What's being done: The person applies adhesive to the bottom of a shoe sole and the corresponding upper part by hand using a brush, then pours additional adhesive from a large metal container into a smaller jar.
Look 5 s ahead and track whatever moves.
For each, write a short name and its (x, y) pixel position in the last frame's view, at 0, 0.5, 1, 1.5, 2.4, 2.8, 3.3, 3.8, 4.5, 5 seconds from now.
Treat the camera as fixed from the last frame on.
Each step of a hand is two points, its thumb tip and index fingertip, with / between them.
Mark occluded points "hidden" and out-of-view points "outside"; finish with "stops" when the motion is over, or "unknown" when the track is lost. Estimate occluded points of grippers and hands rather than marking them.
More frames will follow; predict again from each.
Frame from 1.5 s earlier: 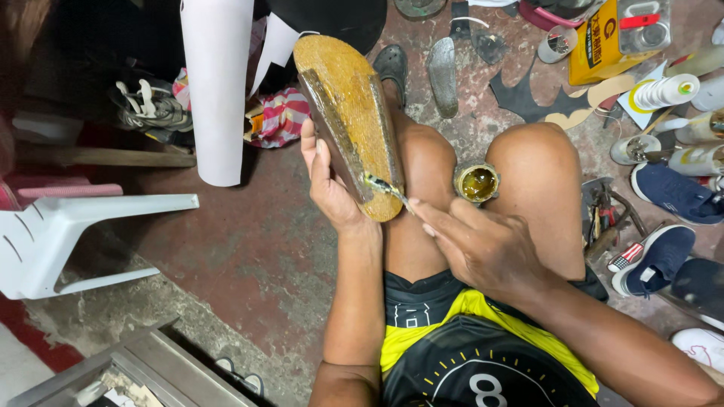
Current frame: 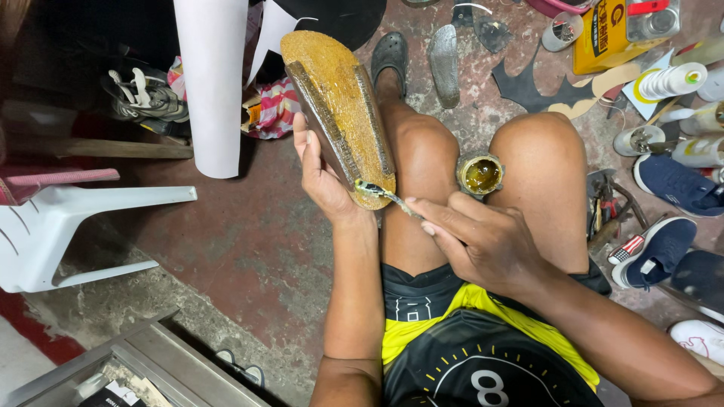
tan cork sandal sole with brown straps: (340, 118) (341, 119) (331, 123) (360, 136) (368, 164) (369, 186) (374, 204) (342, 201) (372, 209) (349, 204)
glue-covered toothbrush: (398, 202) (408, 198) (416, 211) (399, 180) (413, 155) (396, 194) (417, 142) (476, 139) (396, 163) (546, 171)
left hand: (309, 138)/(302, 113) (310, 137)/(307, 111) (304, 135)/(314, 101) (327, 149)/(327, 118) (334, 171)/(337, 139) (334, 191)/(339, 157) (341, 206)/(339, 173) (309, 206)/(321, 171) (342, 209)/(346, 176) (322, 206)/(328, 164)
right hand: (428, 230)/(411, 200) (432, 224)/(417, 195) (445, 242)/(428, 214) (431, 208)/(409, 181) (440, 183)/(423, 157) (432, 210)/(407, 189) (446, 162)/(430, 133) (508, 163)/(489, 130) (427, 182)/(407, 162) (555, 180)/(579, 179)

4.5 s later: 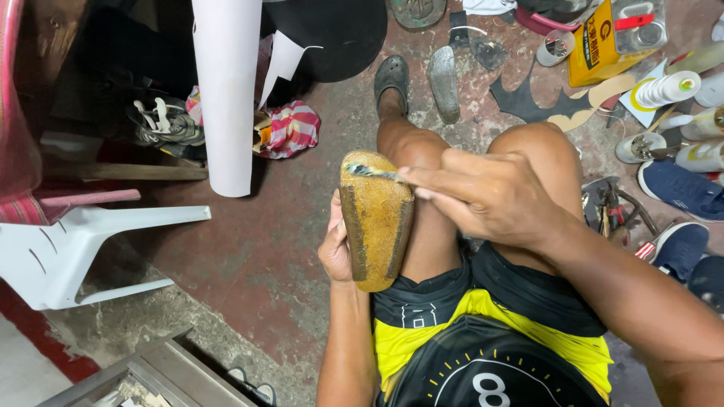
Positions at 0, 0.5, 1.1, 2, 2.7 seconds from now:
tan cork sandal sole with brown straps: (376, 219) (354, 214) (376, 216) (401, 217) (388, 222)
glue-covered toothbrush: (396, 176) (540, 183) (541, 190) (438, 172) (441, 179)
left hand: (346, 220)/(351, 188) (327, 217)/(333, 176) (344, 216)/(351, 184) (362, 215)/(363, 185) (357, 215)/(363, 184)
right hand: (426, 194)/(406, 175) (548, 191)/(571, 190) (562, 187)/(541, 175) (469, 192)/(452, 167) (474, 200)/(465, 175)

